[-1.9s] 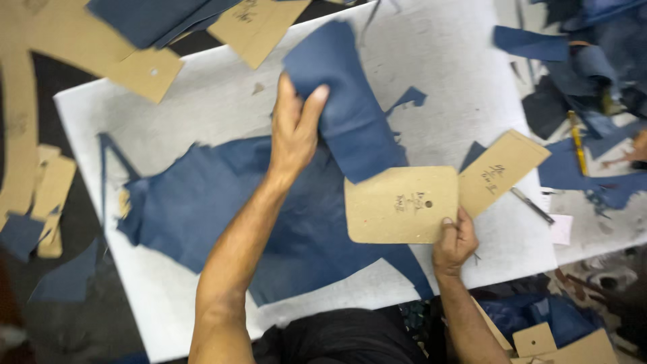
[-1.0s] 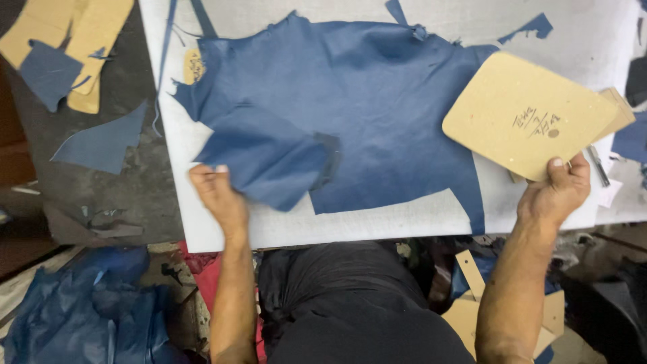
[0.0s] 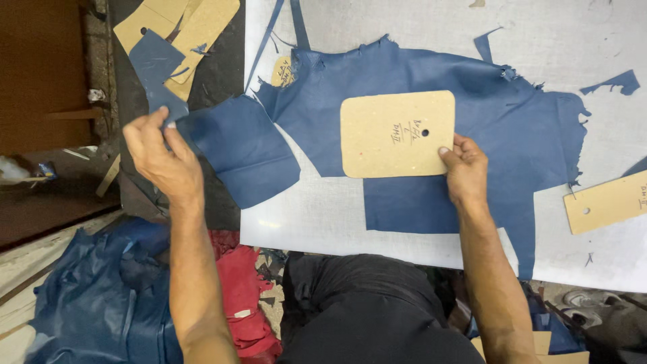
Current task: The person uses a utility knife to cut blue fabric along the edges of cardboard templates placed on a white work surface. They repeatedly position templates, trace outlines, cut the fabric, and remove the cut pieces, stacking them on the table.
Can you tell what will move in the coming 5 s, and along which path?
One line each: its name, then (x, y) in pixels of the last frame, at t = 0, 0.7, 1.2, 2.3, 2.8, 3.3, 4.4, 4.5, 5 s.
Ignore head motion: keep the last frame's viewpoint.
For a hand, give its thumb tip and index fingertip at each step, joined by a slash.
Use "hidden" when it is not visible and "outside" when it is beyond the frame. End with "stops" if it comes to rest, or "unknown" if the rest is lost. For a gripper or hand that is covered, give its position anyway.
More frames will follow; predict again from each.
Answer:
large blue fabric sheet: (435, 131) (435, 135) (448, 181) (403, 142) (413, 143) stops
rounded rectangular cardboard template: (397, 134) (412, 123) (405, 177) (433, 190) (552, 61) (564, 67) stops
small bent blue fabric scrap: (165, 93) (189, 36) stops
left hand: (172, 122)/(166, 107) (338, 154)/(342, 148) (344, 211)/(345, 202) (382, 114)/(375, 67) (385, 97)/(374, 50) (392, 93)/(381, 45) (395, 108)/(382, 57) (392, 114)/(380, 66) (376, 100)/(364, 59)
right hand: (445, 147)/(446, 132) (526, 215)/(534, 223) (537, 226)/(548, 220) (437, 198)/(467, 159) (543, 15)/outside outside outside outside (420, 111)/(435, 65)

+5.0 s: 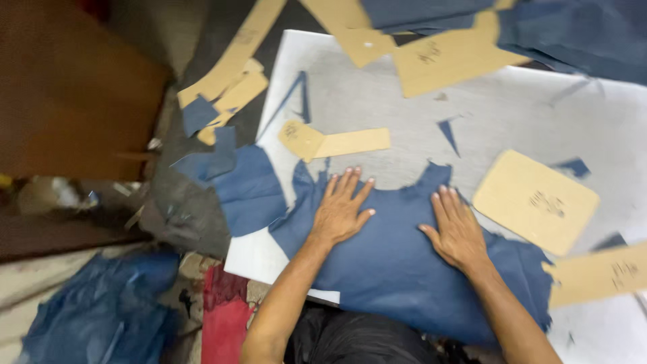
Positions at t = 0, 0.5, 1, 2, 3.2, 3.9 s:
rounded rectangular cardboard template: (536, 202) (536, 202) (536, 202) (551, 213) (395, 212) (418, 216)
left hand: (373, 212)/(370, 178) (414, 229)/(419, 190) (403, 225)/(399, 191) (309, 219)/(310, 206) (354, 240)/(354, 214) (371, 242)/(373, 217)
right hand: (412, 232)/(430, 197) (425, 266)/(445, 242) (471, 277)/(502, 257) (587, 244)/(598, 237) (443, 246)/(455, 237) (432, 272)/(445, 258)

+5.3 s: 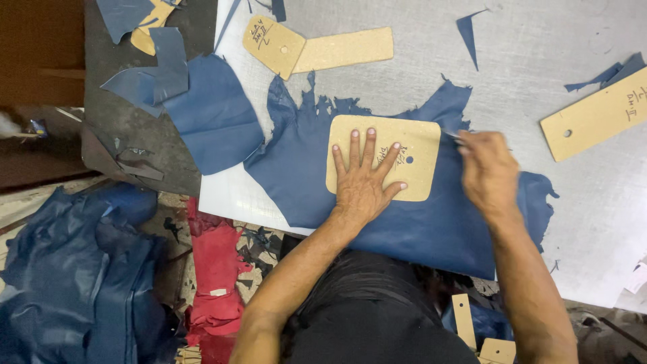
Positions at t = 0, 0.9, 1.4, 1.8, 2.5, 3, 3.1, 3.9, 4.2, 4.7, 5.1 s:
metal utility knife: (460, 140) (351, 115) (423, 119) (443, 124) (439, 187) (439, 207) (404, 197) (348, 191) (353, 196) (385, 190) (459, 190)
left hand: (406, 185)/(396, 145) (407, 190)/(392, 148) (403, 188)/(391, 140) (391, 157)/(422, 119) (397, 161)/(431, 128) (391, 135)/(388, 132) (400, 127)/(394, 125) (404, 125)/(410, 133) (382, 142)/(420, 124) (369, 137)/(408, 124) (359, 141)/(399, 130)
right hand: (467, 151)/(465, 139) (369, 126)/(356, 112) (433, 145)/(420, 115) (441, 142)/(441, 129) (435, 191)/(439, 184) (430, 212)/(435, 203) (400, 205)/(406, 197) (348, 194)/(351, 190) (354, 208)/(357, 207) (381, 208)/(370, 184) (458, 202)/(442, 188)

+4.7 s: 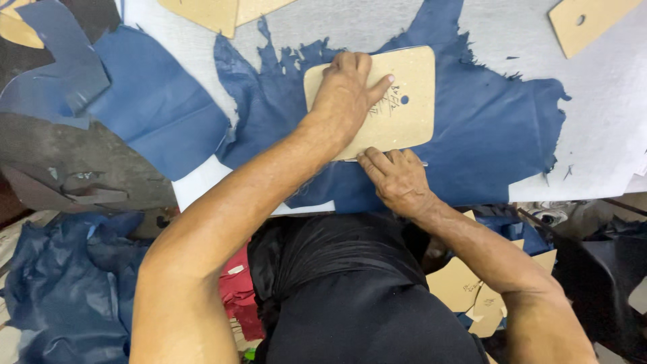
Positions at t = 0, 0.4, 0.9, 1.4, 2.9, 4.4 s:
metal utility knife: (379, 161) (462, 140) (421, 99) (342, 57) (523, 214) (576, 103)
left hand: (350, 99)/(392, 72) (337, 108)/(383, 83) (378, 160)/(372, 111) (376, 161)/(372, 114) (278, 3)/outside outside
right hand: (380, 177)/(362, 154) (465, 151)/(445, 138) (431, 105)/(418, 99) (351, 71)/(331, 57) (517, 210)/(516, 207) (588, 88)/(594, 81)

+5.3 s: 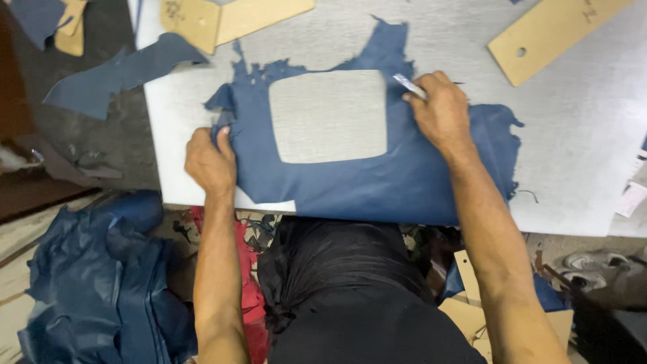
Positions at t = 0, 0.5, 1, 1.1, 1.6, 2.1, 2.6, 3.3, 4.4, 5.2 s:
large blue fabric sheet: (389, 162) (371, 133) (401, 130) (407, 118) (396, 136) (389, 119) stops
long tapered cardboard template: (561, 28) (561, 28) (561, 28) (561, 28) (623, 9) (638, 39) (572, 51) (356, 169) (379, 171) (379, 171)
metal utility knife: (410, 86) (475, 80) (508, 214) (510, 210) (565, 53) (604, 82) outside (401, 161) (384, 163) (460, 165)
left hand: (226, 127)/(214, 135) (152, 75)/(161, 86) (196, 51)/(176, 50) (242, 92)/(230, 93) (315, 199)/(304, 199) (295, 207)/(291, 202) (289, 193)/(291, 184) (308, 190)/(303, 168) (351, 220)/(339, 181) (360, 211)/(359, 182)
right hand: (404, 95)/(412, 83) (471, 89)/(480, 69) (493, 208)/(504, 219) (495, 209)/(505, 218) (549, 62)/(615, 50) (639, 37)/outside (617, 109)/(621, 98) (408, 157)/(403, 146) (396, 175)/(388, 158) (478, 178)/(461, 158)

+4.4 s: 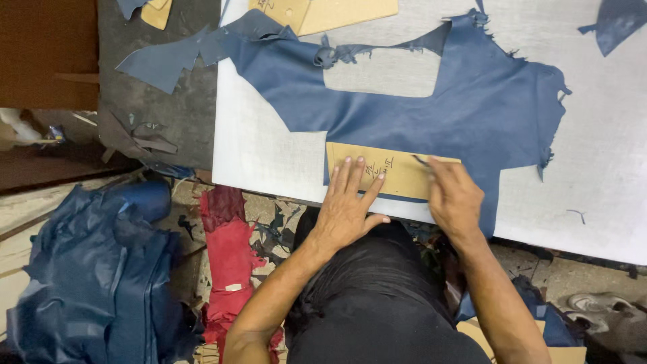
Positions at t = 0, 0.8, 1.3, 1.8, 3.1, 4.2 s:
long tapered cardboard template: (392, 172) (392, 172) (392, 172) (392, 172) (392, 172) outside
metal utility knife: (425, 164) (497, 175) (499, 188) (493, 211) (393, 183) (467, 191)
left hand: (383, 218)/(376, 178) (393, 210)/(395, 181) (406, 184)/(453, 172) (406, 179)/(455, 165) (427, 153)/(430, 155) (530, 19)/outside
right hand: (435, 177)/(430, 159) (515, 189)/(500, 168) (494, 195)/(500, 187) (487, 214)/(493, 206) (398, 199)/(390, 178) (474, 192)/(478, 187)

